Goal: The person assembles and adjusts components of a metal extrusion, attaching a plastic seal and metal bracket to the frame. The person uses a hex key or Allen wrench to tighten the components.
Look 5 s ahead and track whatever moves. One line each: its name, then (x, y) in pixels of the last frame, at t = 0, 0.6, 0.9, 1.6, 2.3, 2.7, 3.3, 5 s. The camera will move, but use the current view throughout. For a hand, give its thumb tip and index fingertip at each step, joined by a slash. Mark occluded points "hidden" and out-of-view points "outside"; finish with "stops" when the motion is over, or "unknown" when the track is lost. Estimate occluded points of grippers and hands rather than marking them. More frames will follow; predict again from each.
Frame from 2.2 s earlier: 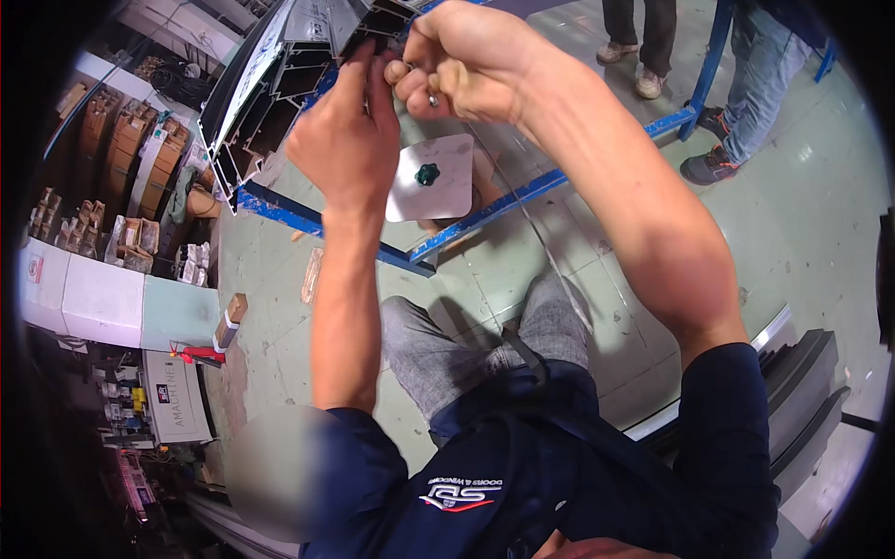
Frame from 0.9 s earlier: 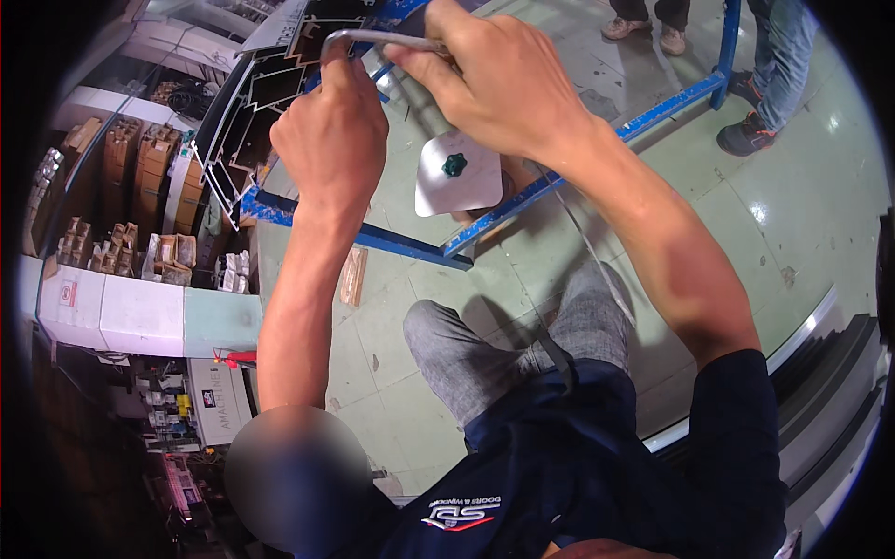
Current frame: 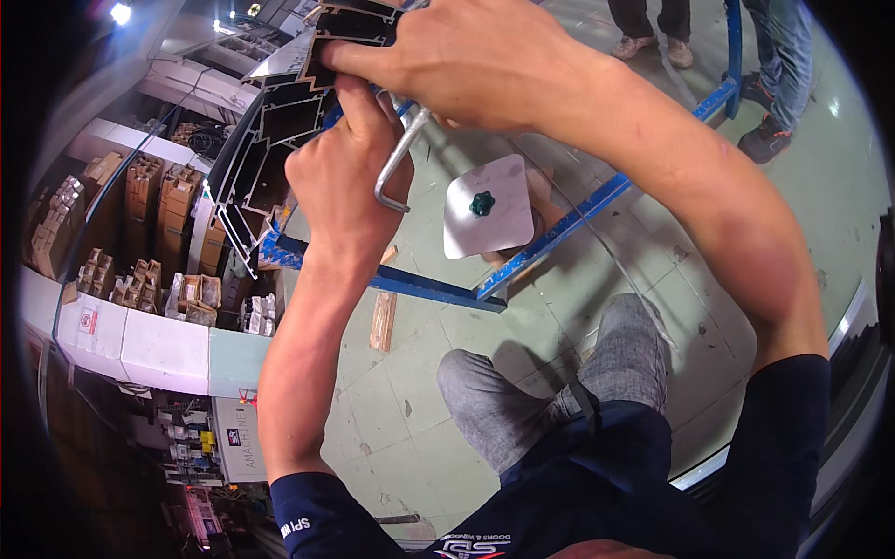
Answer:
silver L-shaped hex key: (406, 143) (391, 133) (400, 137) (422, 176) (438, 115) (402, 78) (402, 136) hidden
left hand: (379, 121)/(346, 79) (375, 93)/(347, 90) (370, 111)/(350, 101) (423, 197)/(424, 166) (437, 129)/(472, 107) (384, 157)/(376, 130) (361, 160)/(327, 76) (401, 110)/(352, 65)
right hand: (402, 62)/(382, 41) (394, 63)/(374, 46) (405, 70)/(363, 60) (462, 142)/(452, 109) (488, 186)/(488, 159) (452, 132)/(457, 117) (380, 87)/(413, 116) (355, 61)/(373, 89)

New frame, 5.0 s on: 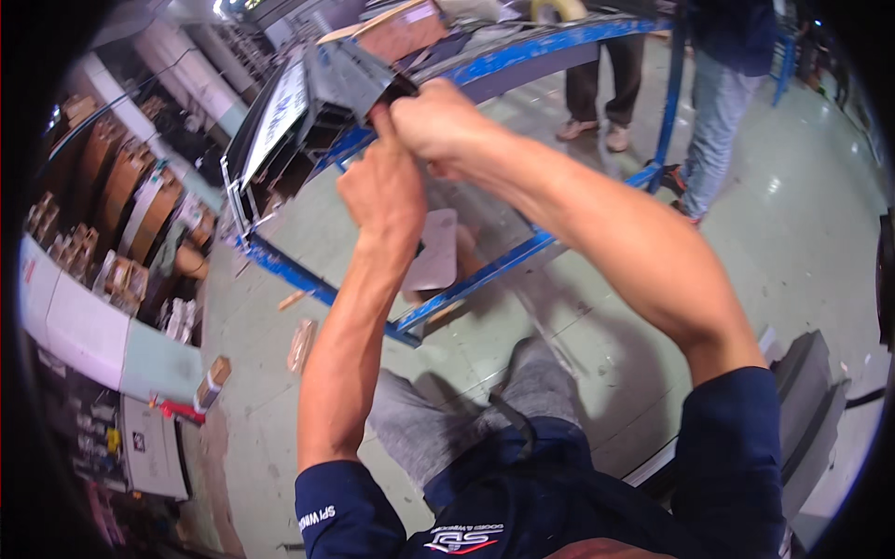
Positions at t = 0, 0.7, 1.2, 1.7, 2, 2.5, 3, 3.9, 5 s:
silver L-shaped hex key: hidden hidden hidden hidden (443, 143) hidden hidden (413, 130) (389, 166)
left hand: (400, 150)/(377, 104) (402, 148)/(383, 112) (406, 151)/(386, 109) (414, 148)/(390, 108) (408, 191)/(392, 153) (368, 124)/(395, 59) (362, 114)/(389, 63) (383, 125)/(405, 51) (400, 132)/(422, 36)
right hand: (393, 108)/(398, 131) (403, 111)/(408, 138) (406, 116)/(420, 149) (422, 123)/(435, 146) (410, 113)/(407, 124) (410, 124)/(414, 130) (412, 130)/(417, 144) (415, 134)/(421, 162) (428, 119)/(400, 84)

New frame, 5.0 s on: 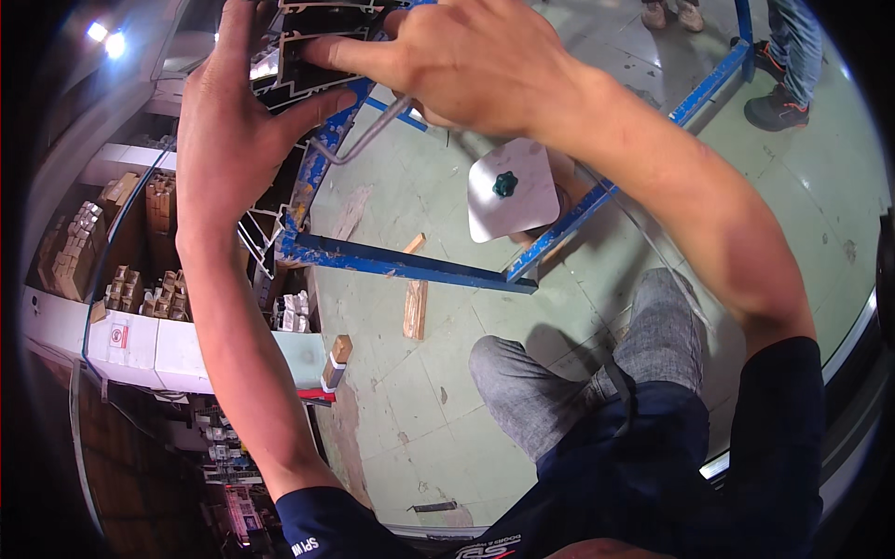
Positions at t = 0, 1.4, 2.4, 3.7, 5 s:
silver L-shaped hex key: (375, 130) (533, 247) (545, 238) hidden hidden
left hand: (361, 82)/outside (504, 266)/(512, 230) (517, 176)/(408, 122) (415, 187)/(376, 150) (354, 50)/(399, 15)
right hand: (397, 46)/(335, 25) (552, 254)/(554, 250) (553, 246)/(557, 237) (399, 76)/(377, 43) (385, 74)/(423, 56)

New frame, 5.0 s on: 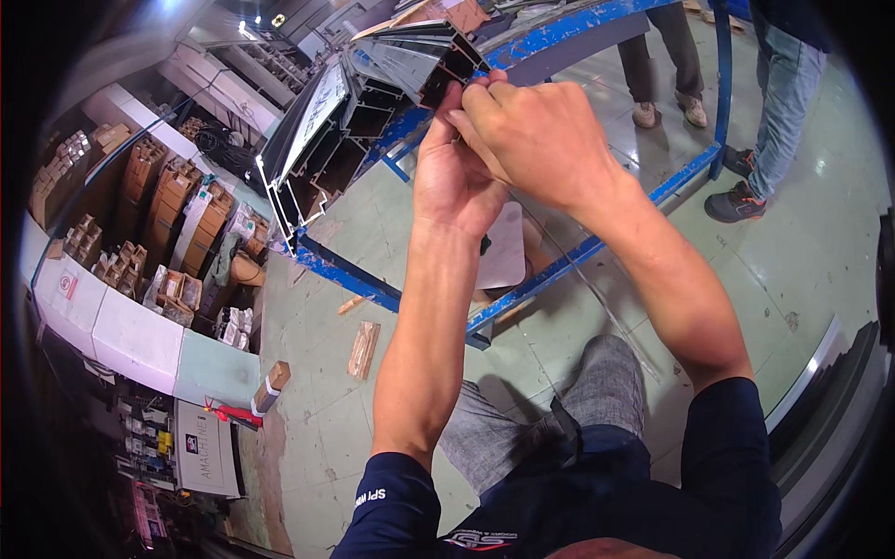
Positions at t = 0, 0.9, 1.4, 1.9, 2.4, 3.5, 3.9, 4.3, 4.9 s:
left hand: (446, 89)/(487, 76) (446, 138)/(419, 94) (450, 146)/(415, 94) (453, 145)/(417, 93) (457, 135)/(417, 94) (482, 137)/(418, 82) (465, 137)/(419, 83) (461, 130)/(414, 85) (467, 140)/(411, 87)
right hand: (468, 116)/(496, 113) (467, 101)/(474, 118) (467, 91)/(473, 122) (463, 98)/(468, 121) (474, 100)/(487, 126) (468, 96)/(466, 101) (437, 102)/(456, 88) (436, 97)/(445, 101) (458, 104)/(459, 119)

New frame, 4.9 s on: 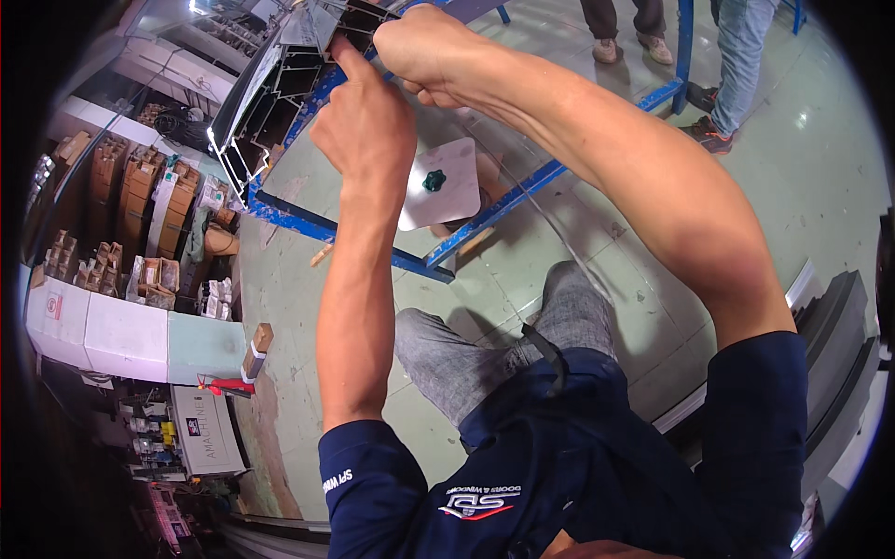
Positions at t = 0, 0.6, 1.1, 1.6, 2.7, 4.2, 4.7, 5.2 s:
silver L-shaped hex key: hidden hidden (385, 49) (398, 44) (409, 47) (441, 132) (513, 280) (524, 299)
left hand: (389, 82)/(333, 44) (379, 82)/(336, 42) (367, 112)/(340, 96) (381, 54)/(335, 21) (381, 53)/(310, 21) (377, 53)/(332, 26) (369, 70)/(326, 34) (446, 60)/(349, 52)
right hand: (376, 52)/(378, 65) (391, 50)/(392, 71) (404, 58)/(420, 74) (415, 46)/(439, 62) (438, 57)/(452, 67) (432, 83)/(448, 71) (514, 286)/(523, 298) (520, 303)/(529, 313)

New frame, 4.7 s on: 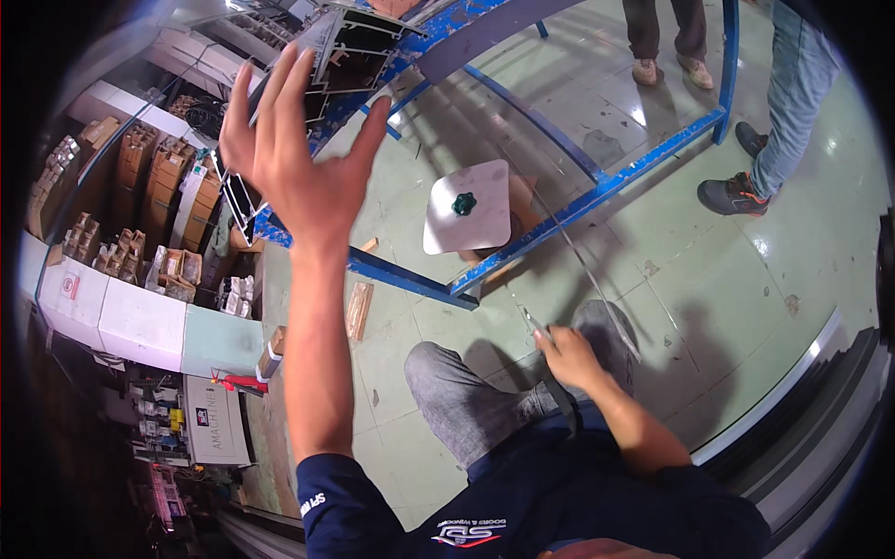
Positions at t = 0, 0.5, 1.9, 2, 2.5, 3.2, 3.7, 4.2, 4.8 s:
silver L-shaped hex key: (536, 326) (545, 343) (542, 343) (540, 342) (539, 340) (533, 319) hidden hidden outside
left hand: (377, 99)/(320, 56) (471, 90)/(354, 75) (330, 75)/(297, 40) (345, 69)/(317, 34) (317, 64)/(316, 60) (357, 52)/(356, 52) (412, 112)/(413, 80) (335, 454)/(352, 436) (278, 376)/(292, 380)
right hand: (535, 334)/(545, 344) (540, 349)/(549, 358) (538, 349)/(550, 359) (535, 347)/(547, 357) (535, 345)/(546, 353) (534, 326)/(541, 325) (586, 386)/(606, 383) (698, 457)/(712, 464) outside

